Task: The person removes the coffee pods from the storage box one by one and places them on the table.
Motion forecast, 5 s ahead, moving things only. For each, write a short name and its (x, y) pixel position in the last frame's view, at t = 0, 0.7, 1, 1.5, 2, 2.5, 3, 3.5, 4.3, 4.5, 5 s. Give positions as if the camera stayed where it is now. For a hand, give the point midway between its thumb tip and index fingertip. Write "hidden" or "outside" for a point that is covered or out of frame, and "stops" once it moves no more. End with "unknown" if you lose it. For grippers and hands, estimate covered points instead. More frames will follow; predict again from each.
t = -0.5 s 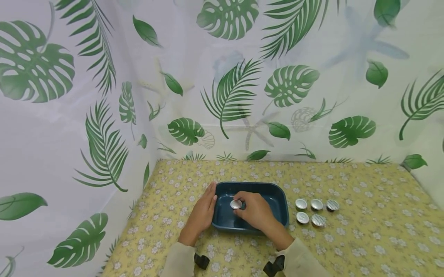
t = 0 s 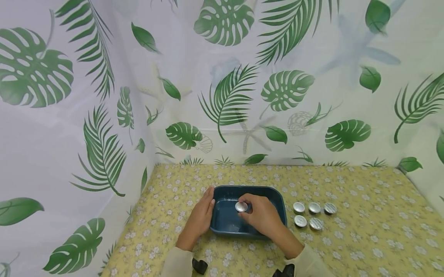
silver foil-topped coffee pod: (241, 207) (250, 209) (253, 211) (259, 212) (266, 212) (274, 215) (280, 218) (289, 218) (305, 221) (311, 220) (323, 220)
right hand: (244, 203) (251, 205) (254, 206) (259, 207) (266, 207) (273, 210) (278, 212) (286, 211) (300, 214) (306, 214) (319, 214)

